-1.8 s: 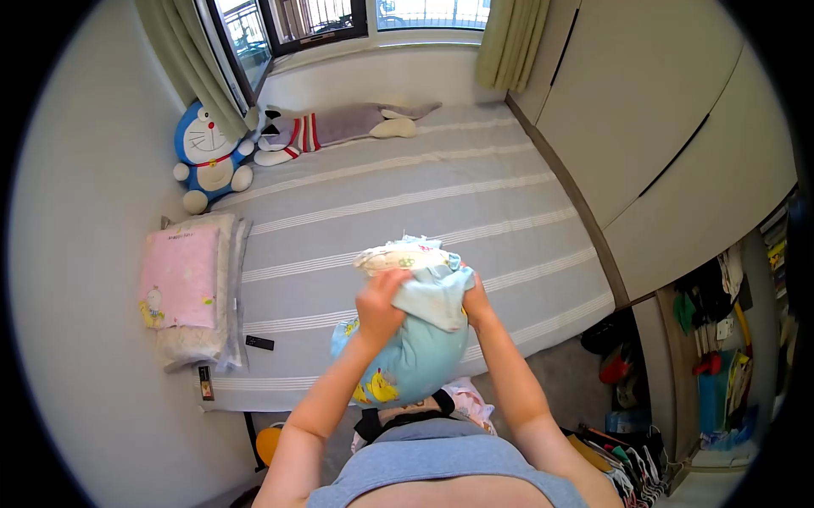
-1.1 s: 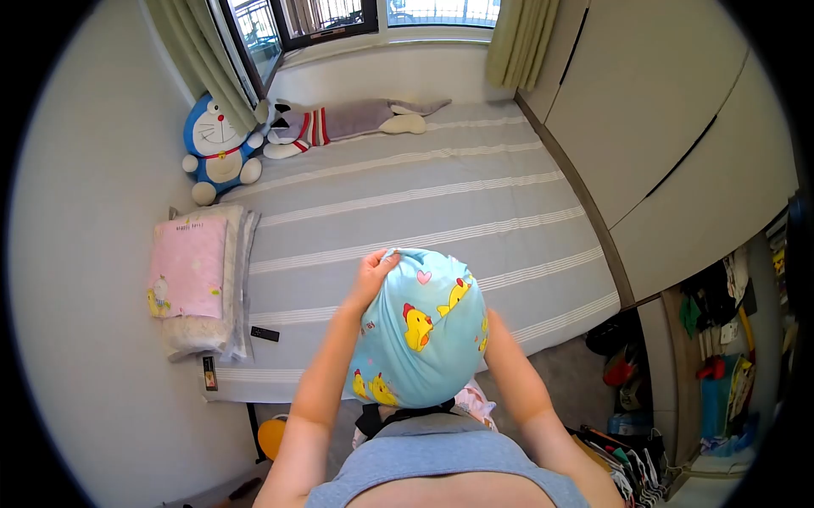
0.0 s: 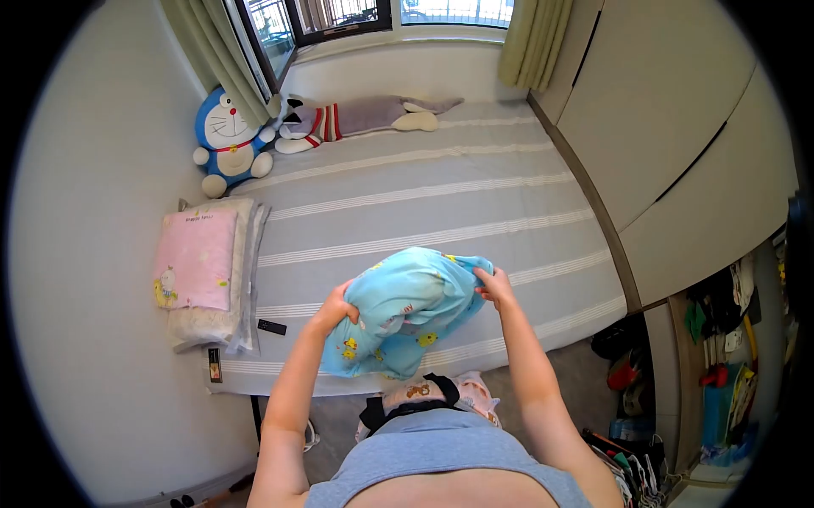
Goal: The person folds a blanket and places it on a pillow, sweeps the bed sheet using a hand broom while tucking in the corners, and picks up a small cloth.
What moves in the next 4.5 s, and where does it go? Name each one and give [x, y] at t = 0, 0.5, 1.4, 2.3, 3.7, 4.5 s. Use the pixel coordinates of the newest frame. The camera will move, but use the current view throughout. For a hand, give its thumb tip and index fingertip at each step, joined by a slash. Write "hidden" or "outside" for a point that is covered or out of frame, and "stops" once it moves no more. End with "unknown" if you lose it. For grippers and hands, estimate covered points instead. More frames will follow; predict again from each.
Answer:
light blue blanket with yellow chicks: [404, 309] [400, 309] [410, 320] [412, 304] [415, 310] [423, 310]
left hand: [354, 319]/[368, 287] [359, 319]/[389, 291] [365, 324]/[389, 308] [371, 298]/[365, 274] [386, 290]/[401, 281] [410, 297]/[407, 297]
right hand: [476, 264]/[482, 268] [430, 280]/[431, 260] [474, 276]/[482, 266] [436, 289]/[432, 272] [412, 328]/[427, 297] [412, 323]/[418, 306]

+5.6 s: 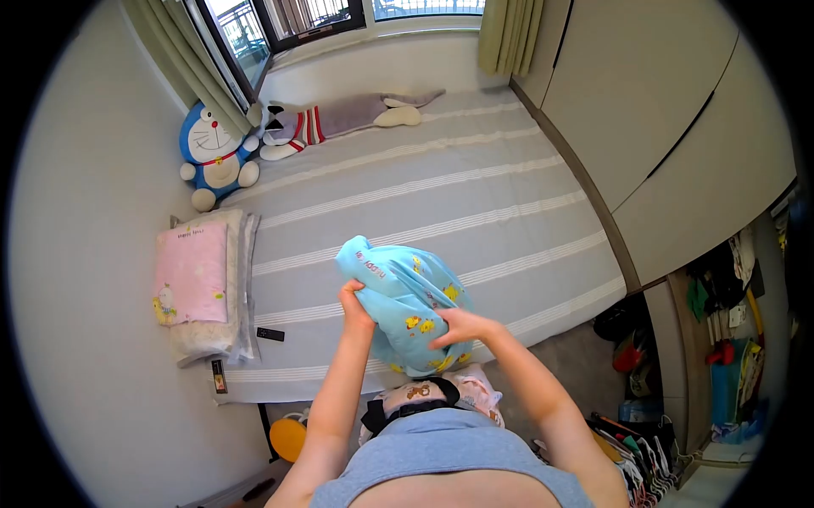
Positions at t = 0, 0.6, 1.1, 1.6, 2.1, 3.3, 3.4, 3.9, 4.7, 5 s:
light blue blanket with yellow chicks: [407, 305] [421, 306] [413, 308] [415, 315] [408, 314] [405, 308] [408, 317] [406, 321] [413, 310] [417, 306]
left hand: [361, 286]/[371, 267] [401, 300]/[401, 296] [376, 308]/[392, 286] [390, 309]/[384, 301] [386, 298]/[394, 291] [383, 307]/[388, 285] [387, 318]/[397, 298] [381, 323]/[388, 329] [403, 342]/[416, 328] [398, 292]/[394, 275]
right hand: [433, 344]/[429, 326] [423, 327]/[418, 310] [450, 304]/[441, 300] [443, 305]/[442, 286] [429, 320]/[428, 304] [432, 324]/[428, 321] [433, 289]/[430, 293] [398, 321]/[387, 309] [413, 269]/[409, 275] [402, 306]/[416, 274]

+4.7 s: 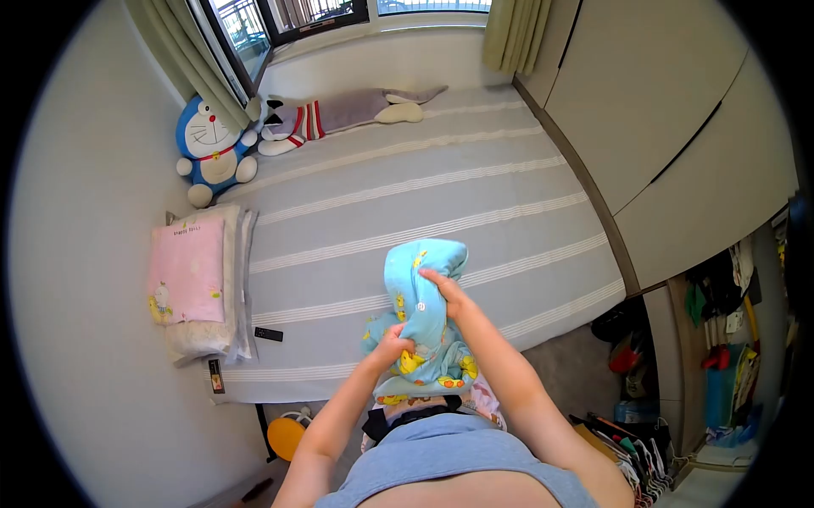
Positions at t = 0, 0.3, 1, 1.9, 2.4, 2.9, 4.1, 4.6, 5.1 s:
light blue blanket with yellow chicks: [420, 315] [424, 312] [419, 320] [423, 336] [405, 307] [410, 325] [399, 323] [415, 207] [396, 209]
left hand: [410, 348]/[423, 333] [407, 298]/[401, 279] [386, 306]/[401, 295] [413, 294]/[413, 291] [349, 245]/[347, 239] [394, 278]/[397, 276] [346, 373]/[346, 375] [292, 159]/[284, 153] [308, 289]/[305, 287]
right hand: [421, 273]/[415, 278] [409, 311]/[423, 279] [449, 277]/[448, 276] [428, 282]/[424, 264] [435, 298]/[435, 293] [413, 315]/[409, 297] [498, 331]/[503, 314] [540, 159]/[538, 147] [528, 249]/[521, 240]

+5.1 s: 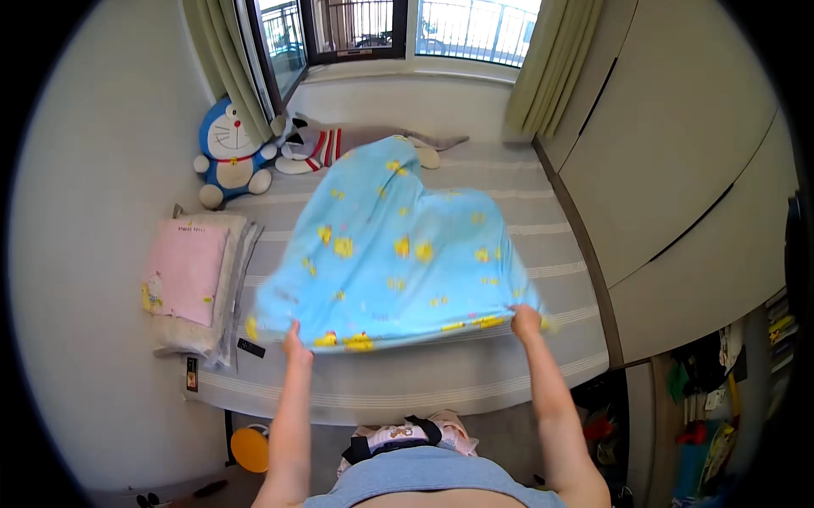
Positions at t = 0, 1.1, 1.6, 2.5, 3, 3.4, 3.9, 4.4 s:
light blue blanket with yellow chicks: [394, 260] [386, 305] [405, 340] [399, 328] [398, 327] [399, 322] [411, 366] [438, 260]
left hand: [296, 319]/[295, 315] [296, 377]/[290, 378] [313, 415]/[300, 408] [304, 359]/[295, 357] [284, 330]/[288, 337] [240, 288]/[250, 295] [258, 343]/[254, 352] [255, 246]/[266, 259]
right hand: [515, 318]/[510, 308] [510, 365]/[504, 358] [485, 404]/[491, 402] [490, 326]/[493, 332] [525, 307]/[523, 314] [585, 288]/[577, 292] [574, 335]/[573, 341] [614, 258]/[607, 260]

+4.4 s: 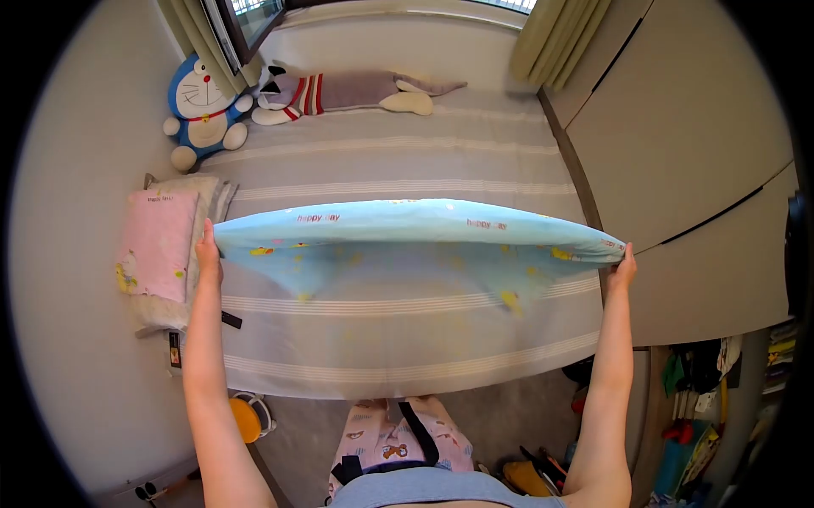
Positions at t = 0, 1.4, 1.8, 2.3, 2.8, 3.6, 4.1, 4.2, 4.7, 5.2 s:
light blue blanket with yellow chicks: [420, 235] [377, 300] [364, 287] [359, 284] [396, 291] [464, 273] [435, 300] [433, 300] [370, 292] [310, 312]
left hand: [206, 221]/[221, 234] [300, 334]/[294, 334] [289, 269]/[287, 270] [296, 284]/[295, 282] [303, 305]/[290, 301] [429, 315]/[426, 302] [450, 352]/[457, 337] [455, 359]/[462, 348] [382, 330]/[390, 329] [312, 344]/[304, 335]
right hand: [631, 243]/[622, 244] [404, 318]/[405, 313] [401, 313]/[402, 309] [385, 281]/[385, 275] [438, 311]/[444, 301] [520, 248]/[525, 247] [526, 324]/[533, 322] [524, 331]/[526, 328] [418, 324]/[424, 303] [307, 383]/[306, 365]

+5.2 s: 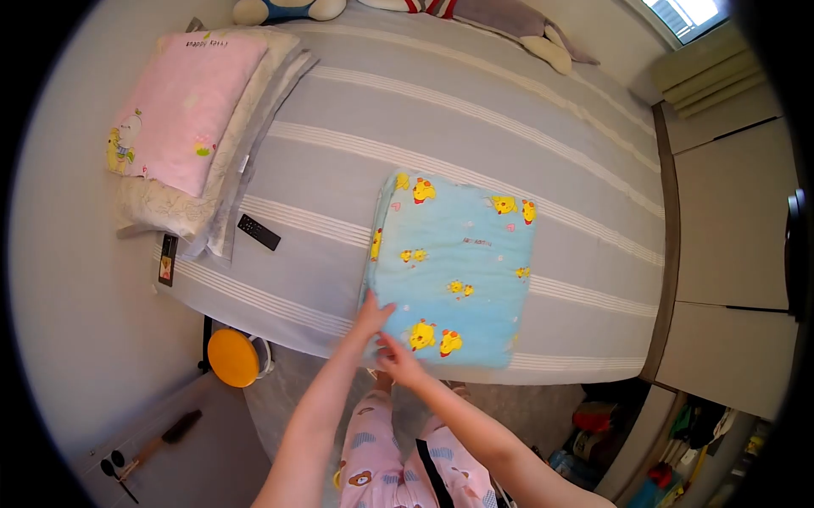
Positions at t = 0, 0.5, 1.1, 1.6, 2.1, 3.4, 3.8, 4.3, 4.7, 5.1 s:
light blue blanket with yellow chicks: [452, 271] [446, 266] [461, 268] [172, 115] [129, 97] [128, 142] stops
wooden hand broom: [167, 439] [167, 439] [167, 439] [167, 439] [167, 439] [167, 439] [156, 428] [204, 477] [226, 399] [308, 298]
left hand: [393, 301]/[378, 284] [368, 309]/[355, 291] [413, 305]/[391, 283] [128, 162]/[121, 138] [110, 156]/[110, 130] [142, 482]/[141, 487] [142, 464]/[138, 460] [176, 506]/[177, 503] [202, 486]/[201, 481] [229, 430]/[231, 426]
right hand: [380, 359]/[382, 332] [506, 319]/[522, 309] [510, 309]/[511, 293] [222, 180]/[254, 154] [142, 181]/[147, 147] [131, 470]/[130, 463] [129, 490]/[130, 486] outside [192, 454]/[197, 453] [273, 355]/[287, 367]

